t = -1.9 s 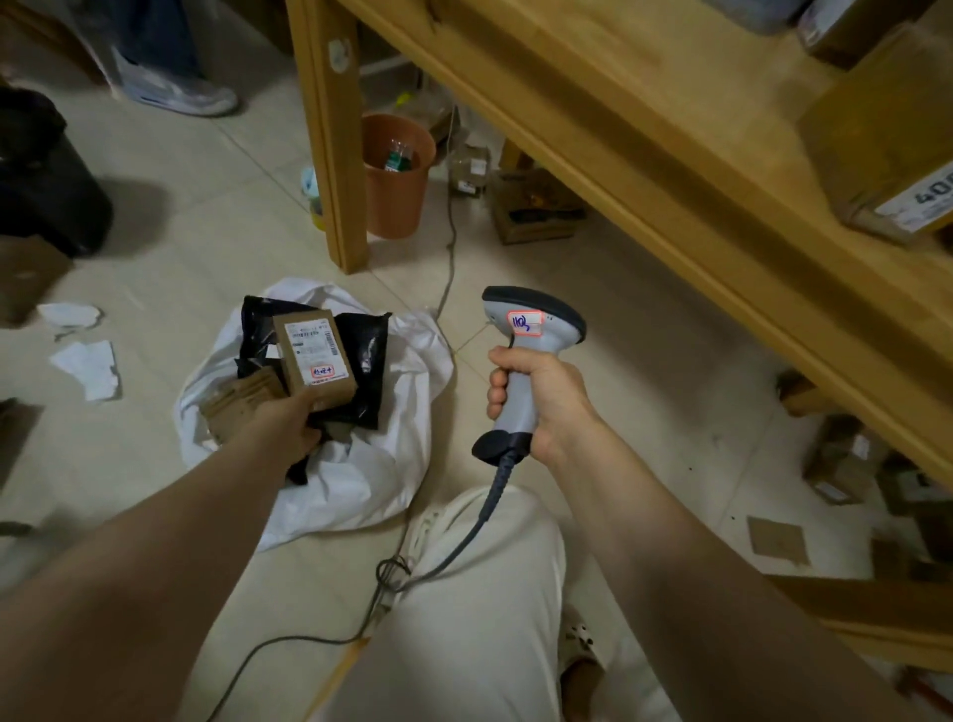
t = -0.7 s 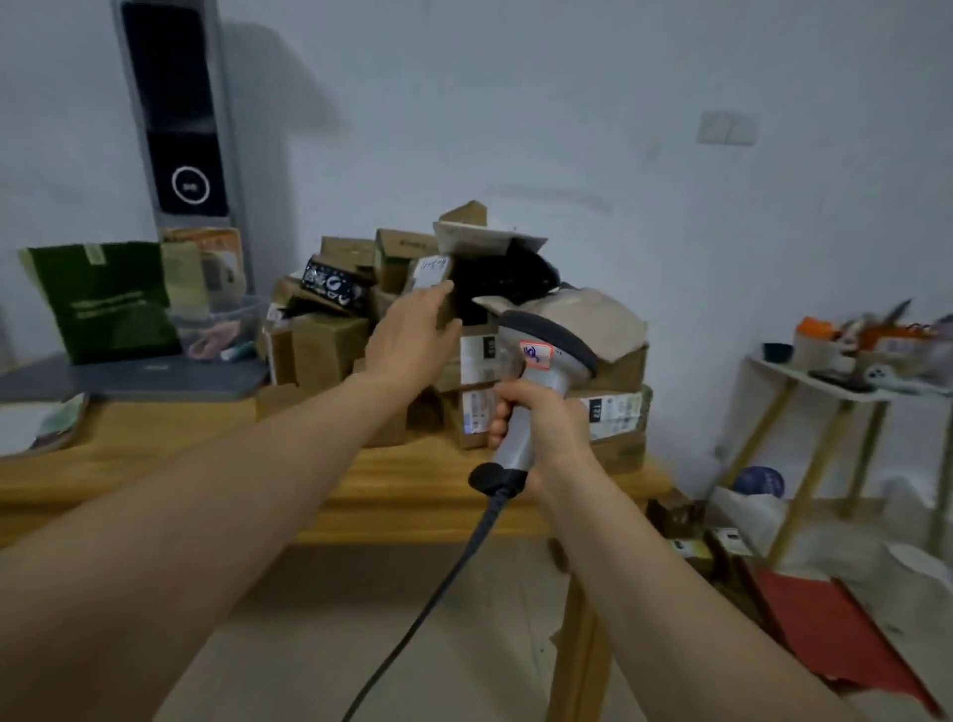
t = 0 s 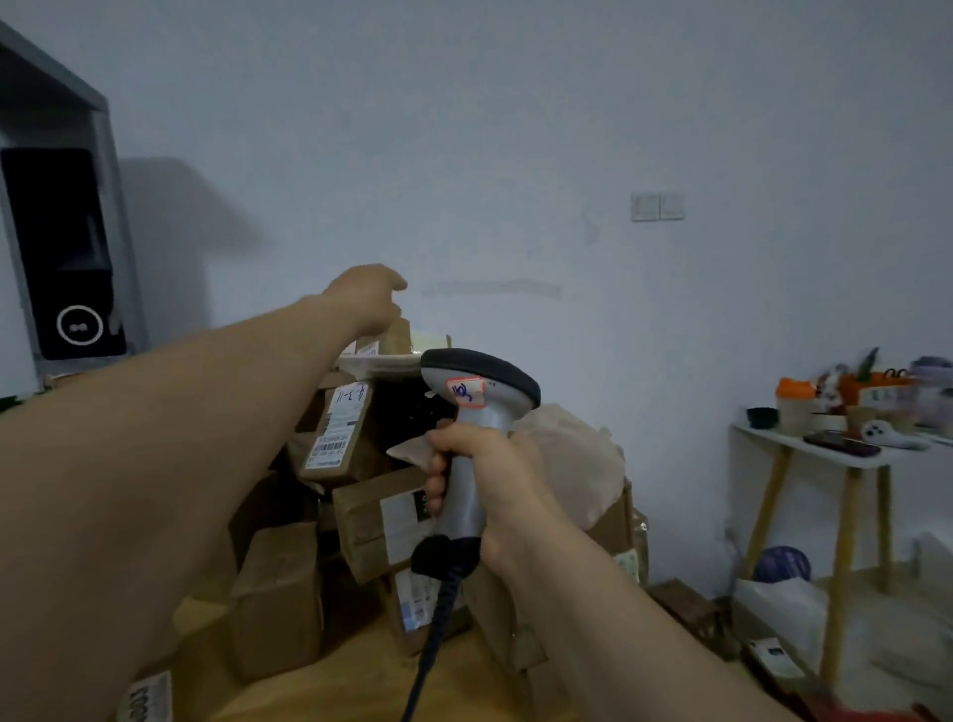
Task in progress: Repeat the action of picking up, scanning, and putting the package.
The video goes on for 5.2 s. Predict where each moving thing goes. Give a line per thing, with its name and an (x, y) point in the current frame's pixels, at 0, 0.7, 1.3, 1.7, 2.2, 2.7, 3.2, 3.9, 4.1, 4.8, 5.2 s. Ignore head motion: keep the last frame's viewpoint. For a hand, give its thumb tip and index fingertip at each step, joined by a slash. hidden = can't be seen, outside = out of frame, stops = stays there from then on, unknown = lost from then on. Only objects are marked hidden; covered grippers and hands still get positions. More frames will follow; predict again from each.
grey barcode scanner: (471, 435) (439, 353) (430, 382) (413, 377) (312, 487) outside outside outside outside outside outside
oblong cardboard box labelled 4402: (402, 339) (401, 352) (405, 357) (351, 300) (169, 460) (34, 707) outside outside outside outside outside
left hand: (391, 301)/(398, 275) (394, 373)/(402, 302) (379, 393)/(383, 312) (347, 347)/(313, 292) (40, 507)/(110, 497) outside outside outside outside outside outside
right hand: (420, 443)/(432, 448) (408, 361)/(412, 362) (401, 388)/(402, 390) (378, 384)/(380, 391) (248, 497)/(273, 497) outside outside outside outside outside outside

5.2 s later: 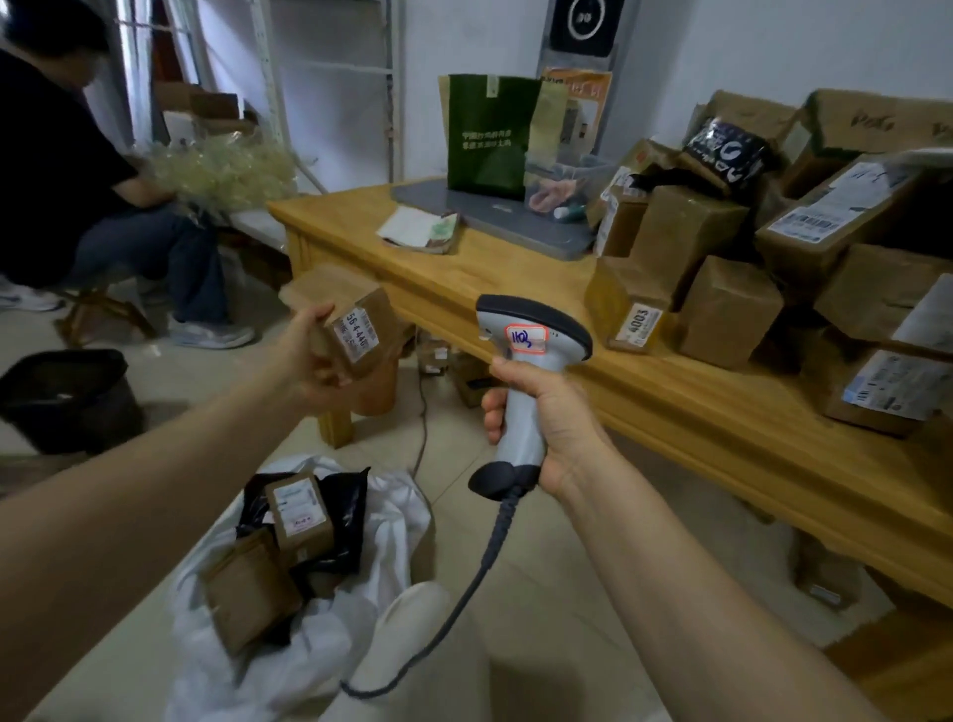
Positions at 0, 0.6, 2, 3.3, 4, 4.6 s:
grey barcode scanner: (526, 380) (383, 457) (561, 397) outside (872, 483) (765, 471)
oblong cardboard box labelled 4402: (344, 322) (258, 502) hidden hidden hidden hidden
white flat mailer: (922, 177) (922, 177) (922, 177) (833, 61) (626, 376) (606, 350)
left hand: (342, 306)/(359, 349) (260, 522)/(235, 527) (477, 389)/(483, 338) (910, 41)/(898, 44) (608, 401)/(608, 399) (587, 314)/(594, 326)
right hand: (482, 367)/(489, 378) (356, 456)/(358, 463) (525, 405)/(532, 407) outside (803, 472)/(813, 476) (729, 494)/(740, 505)

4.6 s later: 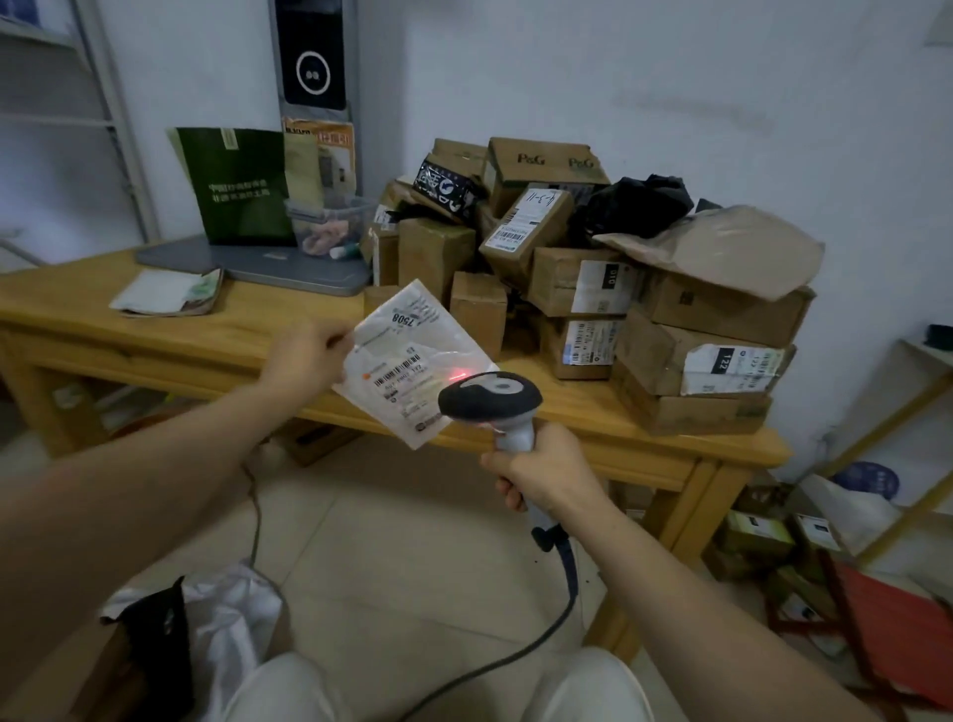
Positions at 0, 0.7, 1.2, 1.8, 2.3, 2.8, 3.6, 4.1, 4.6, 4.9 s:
grey barcode scanner: (506, 432) (444, 416) (426, 415) (335, 474) (181, 539) (180, 553) (356, 436) (629, 317) (738, 279) (740, 288)
white flat mailer: (412, 363) (356, 355) (343, 356) (155, 482) outside (22, 652) hidden hidden hidden hidden
left hand: (349, 336)/(358, 345) (310, 300)/(322, 296) (300, 301)/(311, 293) (78, 476)/(86, 485) outside outside (280, 439)/(280, 380) (528, 269)/(532, 222) (674, 198)/(657, 170) (637, 180)/(638, 188)
right hand: (487, 460)/(495, 465) (431, 447)/(445, 443) (414, 449)/(427, 447) (307, 499)/(317, 502) (155, 564)/(155, 562) (155, 577)/(159, 575) (328, 450)/(332, 453) (588, 325)/(598, 332) (694, 281)/(706, 284) (699, 294)/(720, 298)

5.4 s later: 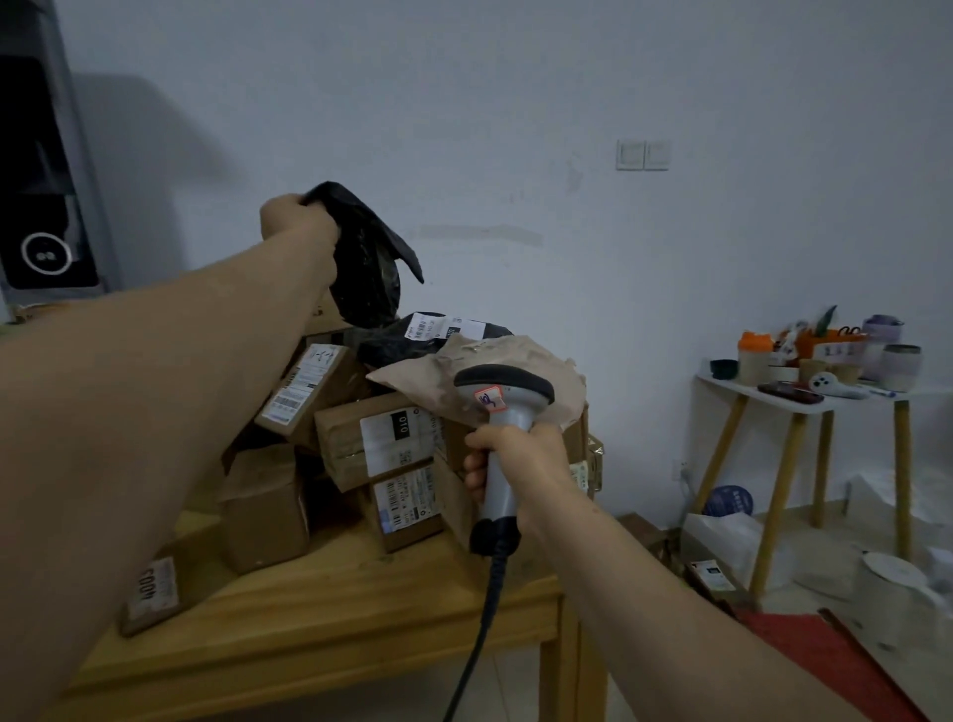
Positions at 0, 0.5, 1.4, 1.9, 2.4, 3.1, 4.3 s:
grey barcode scanner: (503, 435) (425, 473) (335, 671) (292, 623) (282, 627) (259, 687) outside
small black plastic parcel with white label: (351, 349) (247, 374) (229, 606) (241, 611) (201, 642) (167, 592) (17, 686)
right hand: (466, 446)/(481, 449) (380, 489)/(383, 490) (286, 710)/(292, 704) (258, 652)/(260, 659) (253, 659)/(257, 664) outside outside

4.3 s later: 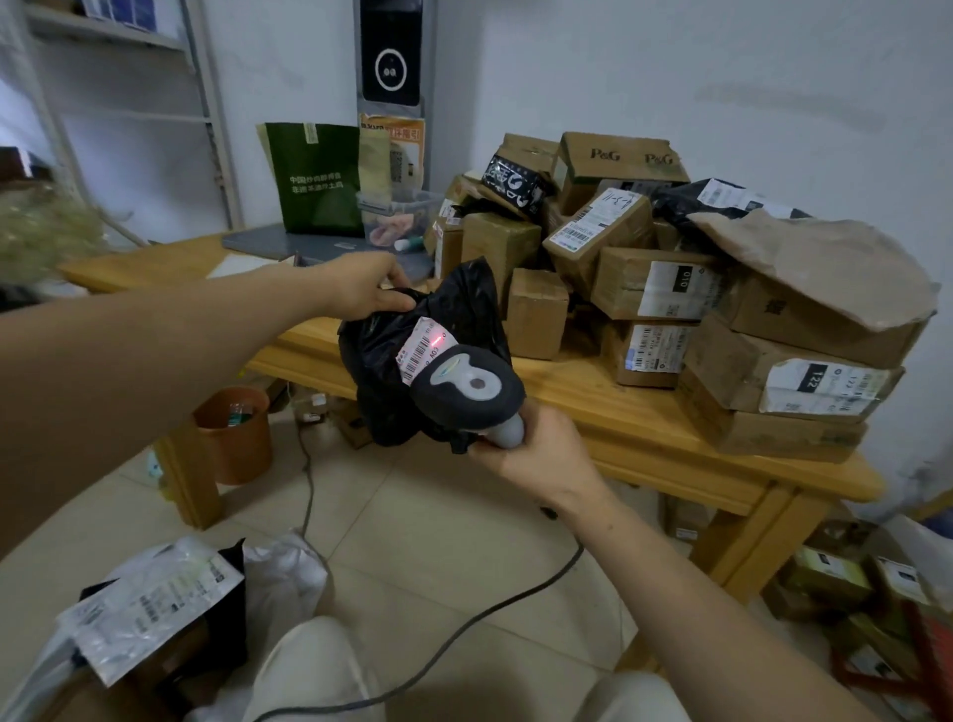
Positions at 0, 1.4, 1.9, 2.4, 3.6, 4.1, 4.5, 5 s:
grey barcode scanner: (476, 402) (297, 576) (294, 607) (292, 635) (184, 582) (184, 585) (203, 565) (202, 460)
small black plastic parcel with white label: (420, 354) (163, 546) (181, 556) (195, 580) (156, 590) stops
large white sack: (238, 625) (238, 625) (238, 625) (238, 625) (143, 606) (161, 643) (109, 609) outside
left hand: (414, 300)/(407, 290) (116, 609)/(112, 551) (209, 589)/(150, 566) (214, 613)/(166, 586) (81, 721)/outside outside (42, 710)/outside outside
right hand: (472, 445)/(483, 428) (280, 591)/(278, 590) unknown

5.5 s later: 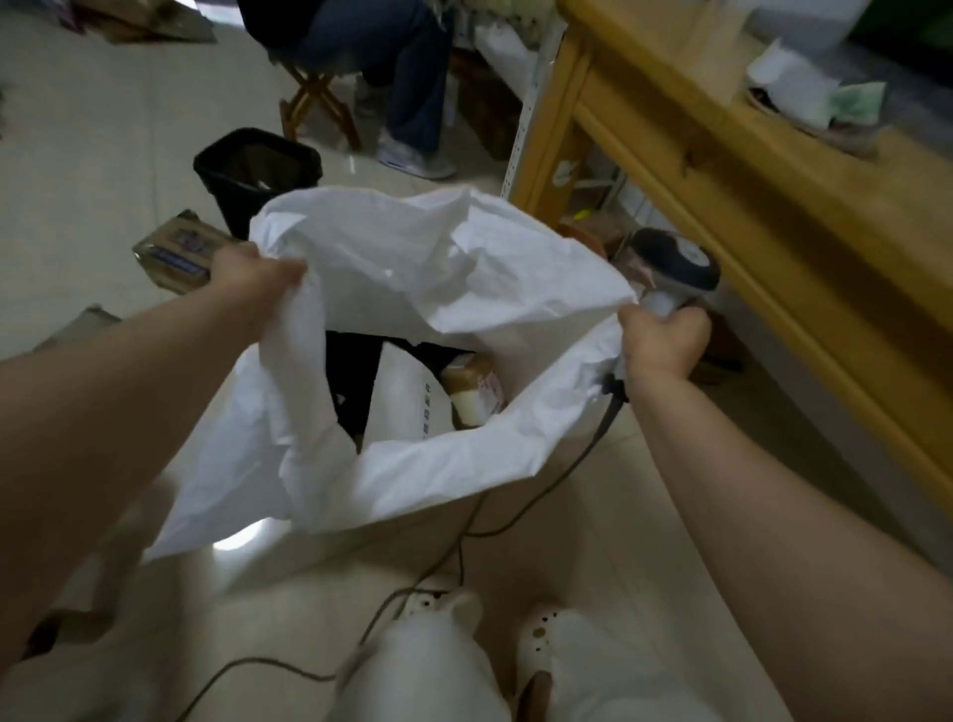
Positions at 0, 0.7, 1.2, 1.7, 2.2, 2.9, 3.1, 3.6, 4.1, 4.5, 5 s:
grey barcode scanner: (663, 283) (648, 361) (628, 426) (653, 463) (925, 585) hidden hidden hidden hidden hidden hidden
large white sack: (417, 365) (444, 405) (422, 434) (585, 532) stops
left hand: (306, 257)/(288, 259) (351, 331)/(346, 318) (302, 394)/(271, 397) (497, 430)/(490, 369) (721, 491)/(801, 397) outside outside outside outside outside outside
right hand: (627, 306)/(654, 295) (614, 381)/(640, 375) (593, 440)/(617, 442) (622, 445)/(634, 463) (887, 519)/(862, 559) unknown

